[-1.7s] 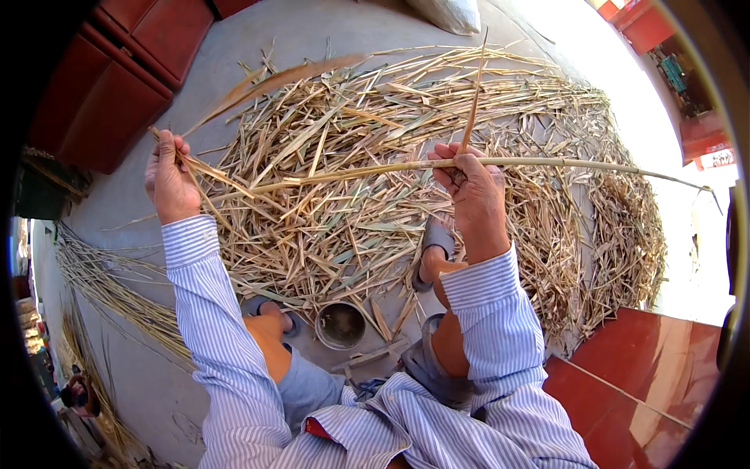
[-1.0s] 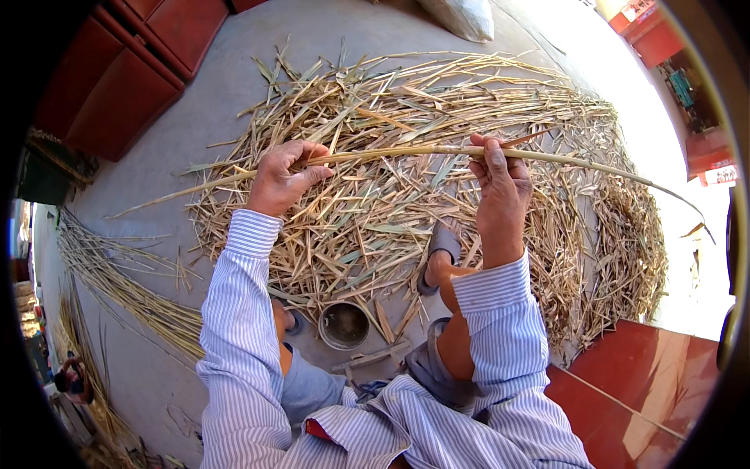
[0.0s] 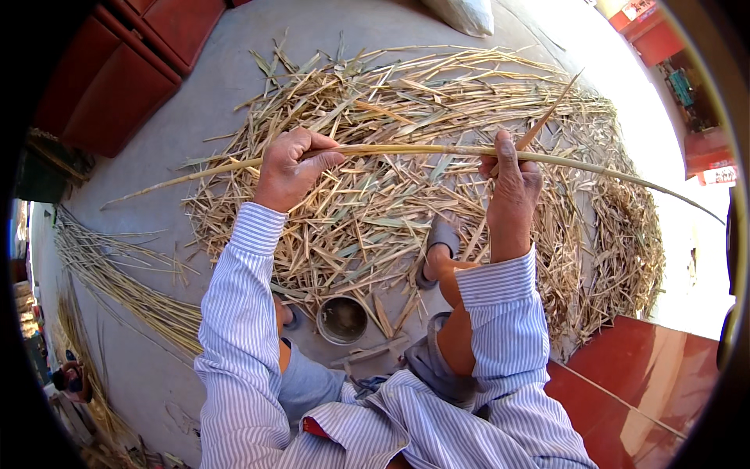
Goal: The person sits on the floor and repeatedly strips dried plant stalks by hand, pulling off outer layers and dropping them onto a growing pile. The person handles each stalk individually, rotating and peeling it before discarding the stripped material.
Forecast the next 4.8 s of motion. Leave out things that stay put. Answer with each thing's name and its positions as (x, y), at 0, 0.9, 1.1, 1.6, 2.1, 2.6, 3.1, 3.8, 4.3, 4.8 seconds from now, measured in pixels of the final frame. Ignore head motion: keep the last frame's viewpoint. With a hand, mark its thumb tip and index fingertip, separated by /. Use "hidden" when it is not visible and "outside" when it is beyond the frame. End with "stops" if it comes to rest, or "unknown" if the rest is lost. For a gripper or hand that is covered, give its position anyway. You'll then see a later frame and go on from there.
long dried reed stalk: (398, 149) (417, 146) (421, 148) (348, 155) (358, 150) (383, 145) (401, 144) (406, 139) (398, 143) (395, 146)
left hand: (337, 152)/(330, 142) (301, 161)/(292, 154) (346, 158)/(337, 151) (386, 168)/(376, 149) (346, 133)/(334, 132) (114, 150)/(128, 148) (336, 167)/(328, 141) (208, 125)/(218, 133) (294, 169)/(280, 141) (309, 136)/(300, 136)
right hand: (504, 135)/(491, 148) (484, 137)/(468, 148) (437, 151)/(429, 144) (445, 148)/(439, 147) (453, 143)/(449, 139) (483, 136)/(480, 136) (489, 134)/(486, 137) (499, 132)/(494, 137) (510, 132)/(503, 131) (509, 131)/(501, 129)

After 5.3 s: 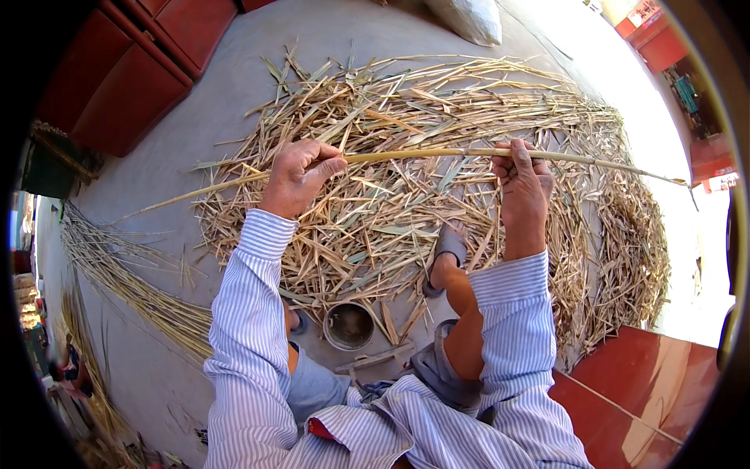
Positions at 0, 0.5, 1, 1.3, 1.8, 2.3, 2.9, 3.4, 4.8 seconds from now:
long dried reed stalk: (404, 154) (342, 160) (269, 156) (274, 153) (386, 146) (385, 156) (379, 154) (376, 159) (377, 151)
left hand: (342, 162)/(333, 155) (355, 169)/(342, 162) (295, 151)/(293, 153) (262, 151)/(257, 147) (295, 164)/(287, 158) (348, 173)/(340, 156) (201, 121)/(207, 129) (155, 148)/(167, 153) (327, 175)/(315, 154)
right hand: (520, 143)/(512, 140) (526, 142)/(517, 140) (499, 142)/(488, 141) (479, 136)/(467, 136) (463, 137)/(453, 137) (435, 146)/(424, 145) (446, 144)/(440, 142) (458, 142)/(452, 140) (474, 127)/(466, 135)

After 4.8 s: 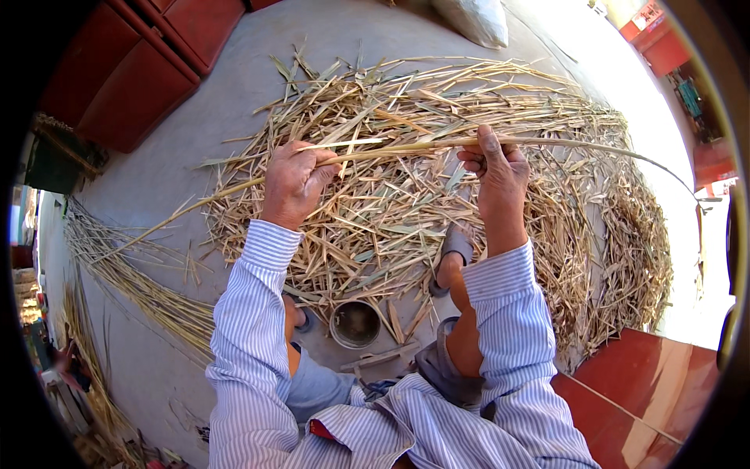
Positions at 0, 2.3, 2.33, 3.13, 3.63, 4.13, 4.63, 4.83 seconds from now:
long dried reed stalk: (393, 150) (381, 154) (381, 151) (370, 154) stops
left hand: (343, 171)/(331, 151) (283, 116)/(275, 119) (243, 103)/(241, 112) (297, 170)/(294, 172) (339, 175)/(326, 164) (343, 172)/(332, 158) (198, 131)/(202, 133) (272, 140)/(253, 129)
right hand: (486, 129)/(479, 136) (445, 143)/(439, 148) (448, 142)/(443, 147) (465, 135)/(461, 131) (426, 142)/(419, 140) (439, 140)/(431, 141) (453, 139)/(446, 140) (457, 136)/(450, 138)

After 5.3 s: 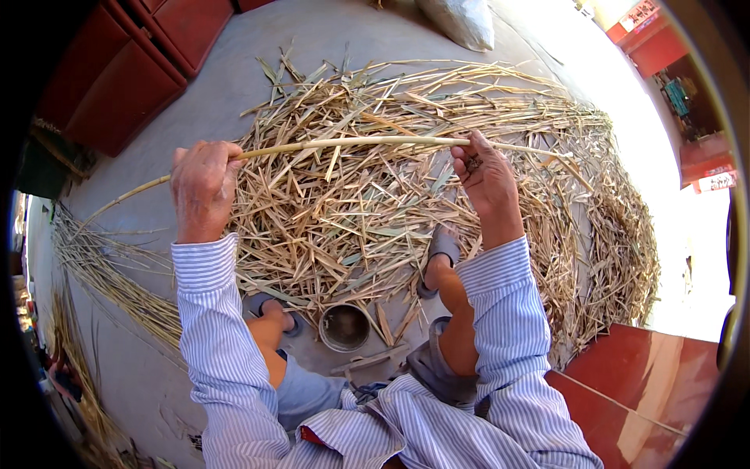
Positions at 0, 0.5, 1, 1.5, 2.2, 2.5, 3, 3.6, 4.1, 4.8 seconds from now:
long dried reed stalk: (340, 142) (293, 170) (262, 177) (328, 169) (340, 164) (345, 164) (320, 165) (332, 174) (316, 173) (329, 166)
left hand: (245, 159)/(238, 155) (358, 173)/(352, 161) (348, 174)/(335, 170) (274, 158)/(260, 151) (307, 178)/(301, 169) (212, 143)/(209, 142) (276, 182)/(269, 175) (340, 181)/(329, 174) (217, 145)/(202, 141) (328, 173)/(320, 161)
right hand: (479, 134)/(468, 138) (426, 147)/(420, 151) (416, 147)/(409, 152) (410, 145)/(409, 145) (431, 146)/(423, 146) (444, 142)/(438, 143) (416, 141)/(406, 148) (380, 153)/(375, 158) (392, 149)/(389, 150) (394, 148)/(389, 152)

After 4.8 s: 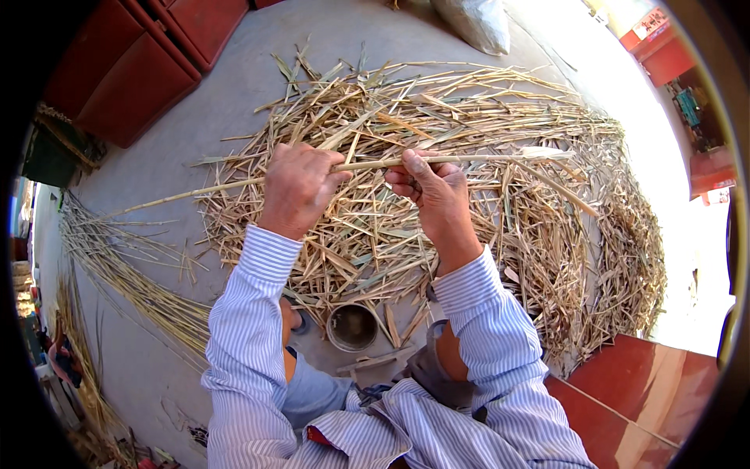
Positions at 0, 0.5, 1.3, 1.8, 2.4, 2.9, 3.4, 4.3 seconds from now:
long dried reed stalk: (346, 166) (358, 156) (332, 176) (337, 174) (340, 174) (336, 194) (269, 194) (265, 208)
left hand: (344, 173)/(336, 161) (284, 131)/(258, 128) (375, 179)/(367, 168) (266, 123)/(245, 114) (375, 174)/(368, 164) (379, 185)/(375, 179) (370, 169)/(355, 163) (316, 201)/(303, 195)
right hand: (412, 151)/(406, 155) (429, 147)/(424, 152) (426, 153)/(418, 158) (436, 152)/(432, 154) (438, 150)/(428, 158) (423, 155)/(411, 164) (440, 150)/(426, 160) (464, 154)/(498, 133)

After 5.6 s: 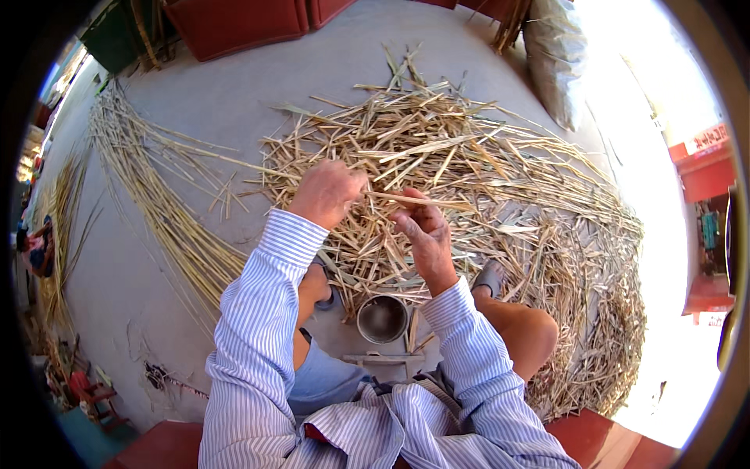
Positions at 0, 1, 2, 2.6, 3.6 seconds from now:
long dried reed stalk: (275, 172) (277, 176) (219, 185) (172, 245) hidden
left hand: (356, 196)/(355, 189) (342, 191)/(341, 182) (317, 204)/(316, 196) (199, 249)/(198, 244) (441, 215)/(438, 205)
right hand: (404, 215)/(405, 192) (533, 221)/(525, 221) (581, 222)/(569, 222) (573, 340)/(570, 337) (514, 232)/(517, 233)

